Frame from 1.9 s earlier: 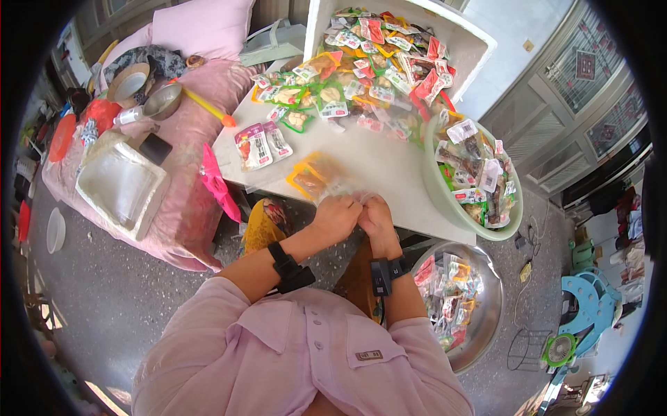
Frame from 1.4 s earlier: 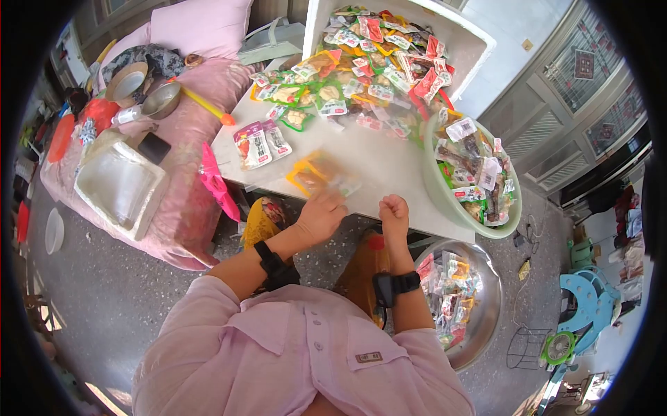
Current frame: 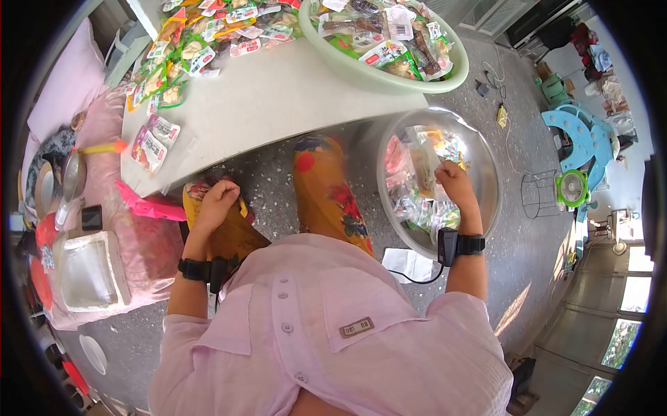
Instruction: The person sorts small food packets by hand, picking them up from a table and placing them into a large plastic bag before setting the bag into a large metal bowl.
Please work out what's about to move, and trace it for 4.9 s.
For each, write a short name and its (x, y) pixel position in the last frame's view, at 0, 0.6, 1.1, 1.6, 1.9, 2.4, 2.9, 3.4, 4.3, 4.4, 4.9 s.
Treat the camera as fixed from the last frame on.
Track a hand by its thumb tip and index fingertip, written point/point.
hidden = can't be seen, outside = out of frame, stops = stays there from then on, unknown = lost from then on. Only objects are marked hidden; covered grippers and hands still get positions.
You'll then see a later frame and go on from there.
clear bag of orange packets: (425, 168) (438, 209) (437, 206) hidden hidden hidden hidden hidden hidden hidden hidden
clear plastic zip bag: hidden hidden hidden hidden hidden (82, 273) (109, 180) (201, 164) (185, 166) (184, 167) (145, 139)
left hand: (236, 192)/(237, 192) (229, 184)/(233, 185) (225, 187)/(228, 188) (117, 227)/(115, 224) (101, 279)/(94, 280) (90, 276)/(92, 278) (115, 187)/(119, 188) (192, 164)/(189, 161) (214, 155)/(224, 156) (215, 158)/(224, 160) (179, 149)/(177, 148)
right hand: (438, 173)/(439, 175) (457, 209)/(458, 211) (403, 188)/(404, 187) (303, 155)/(300, 149) (298, 158)/(296, 153) (298, 158)/(295, 154) (273, 150)/(273, 145) (218, 143)/(219, 144) (218, 140)/(219, 143) (217, 142)/(218, 145) (177, 130)/(176, 135)

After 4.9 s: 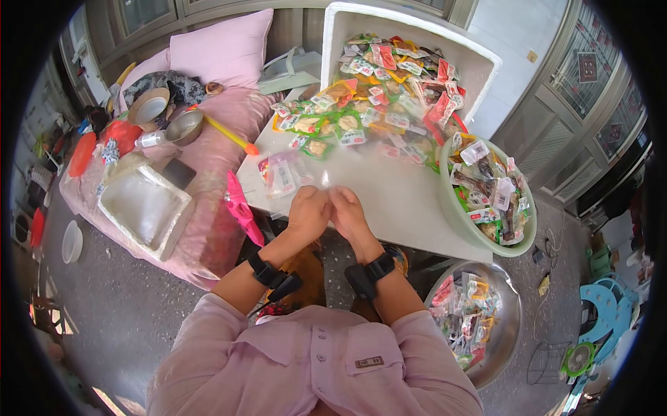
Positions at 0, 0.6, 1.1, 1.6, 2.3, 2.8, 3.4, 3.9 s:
clear plastic zip bag: (304, 175) (302, 184) (283, 173) (281, 174) (284, 175) (314, 188) (328, 190) (337, 191)
green snack packet: (349, 128) (349, 128) (349, 128) (348, 126) (371, 153) (384, 185) (380, 202) (352, 198)
left hand: (326, 203)/(325, 201) (315, 194)/(314, 194) (313, 192)/(311, 190) (312, 193)/(311, 193) (313, 195)/(312, 194) (340, 200)/(338, 199) (353, 202)/(350, 201) (356, 208)/(354, 206)
right hand: (333, 189)/(329, 191) (329, 187)/(327, 191) (342, 166)/(340, 167) (347, 150)/(349, 150) (383, 165)/(384, 160) (400, 184)/(398, 179) (395, 203)/(394, 195) (369, 209)/(367, 210)

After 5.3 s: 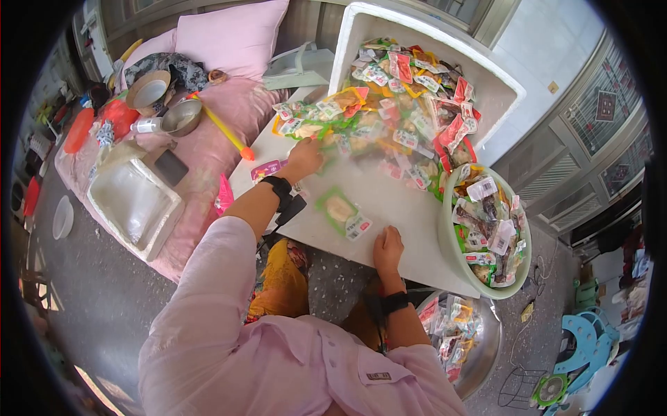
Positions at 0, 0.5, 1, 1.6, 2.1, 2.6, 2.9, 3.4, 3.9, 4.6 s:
green snack packet: (304, 130) (306, 128) (323, 158) (358, 231) (373, 257) (401, 259) (388, 254) (378, 251) (346, 228) (332, 215)
left hand: (320, 156)/(317, 143) (319, 145)/(313, 133) (320, 159)/(322, 153) (329, 212)/(332, 216) (352, 255)/(354, 251) (361, 252)/(356, 242) (357, 244)/(353, 243) (364, 244)/(360, 243) (368, 252)/(365, 250) (360, 251)/(362, 236)
right hand: (382, 237)/(386, 229) (381, 237)/(386, 229) (383, 237)/(388, 230) (390, 247)/(377, 234) (390, 267)/(388, 255) (411, 270)/(412, 259) (399, 264)/(400, 254) (387, 253)/(384, 244) (373, 247)/(372, 246) (414, 211)/(414, 207)

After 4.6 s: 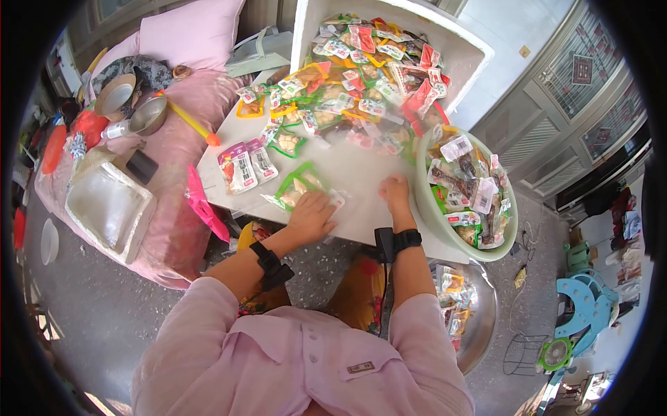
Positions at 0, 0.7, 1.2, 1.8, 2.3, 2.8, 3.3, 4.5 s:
clear plastic zip bag: (304, 191) (304, 191) (304, 191) (302, 193) (302, 194) (302, 201) (306, 200) (314, 238)
green snack packet: (303, 188) (303, 188) (303, 188) (302, 192) (301, 193) (290, 196) hidden hidden
green snack packet: (401, 148) (391, 147) (380, 199) (366, 233) (361, 230) (325, 215) (318, 202) hidden
left hand: (334, 222)/(334, 206) (334, 224)/(333, 206) (340, 237)/(335, 226) (332, 222)/(331, 223) (332, 226)/(332, 226) (337, 237)/(335, 235) (333, 241)/(331, 238) (315, 209)/(321, 210)
right hand: (387, 178)/(388, 174) (389, 159)/(390, 156) (399, 208)/(398, 201) (390, 234)/(386, 226) (381, 227)/(376, 223) (347, 217)/(343, 212) (339, 210)/(338, 207) (380, 234)/(393, 210)

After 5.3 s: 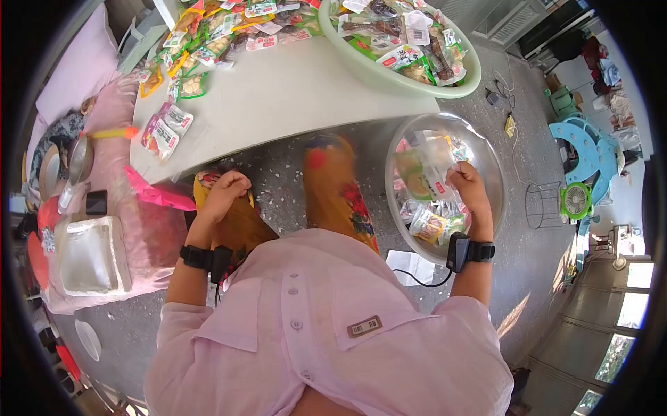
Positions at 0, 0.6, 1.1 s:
clear plastic zip bag: (425, 172) (438, 198) (412, 178)
left hand: (243, 181)/(246, 183) (242, 177)/(245, 177) (215, 181)/(218, 179)
right hand: (450, 174)/(449, 177) (456, 194)/(458, 196) (439, 186)/(439, 186)

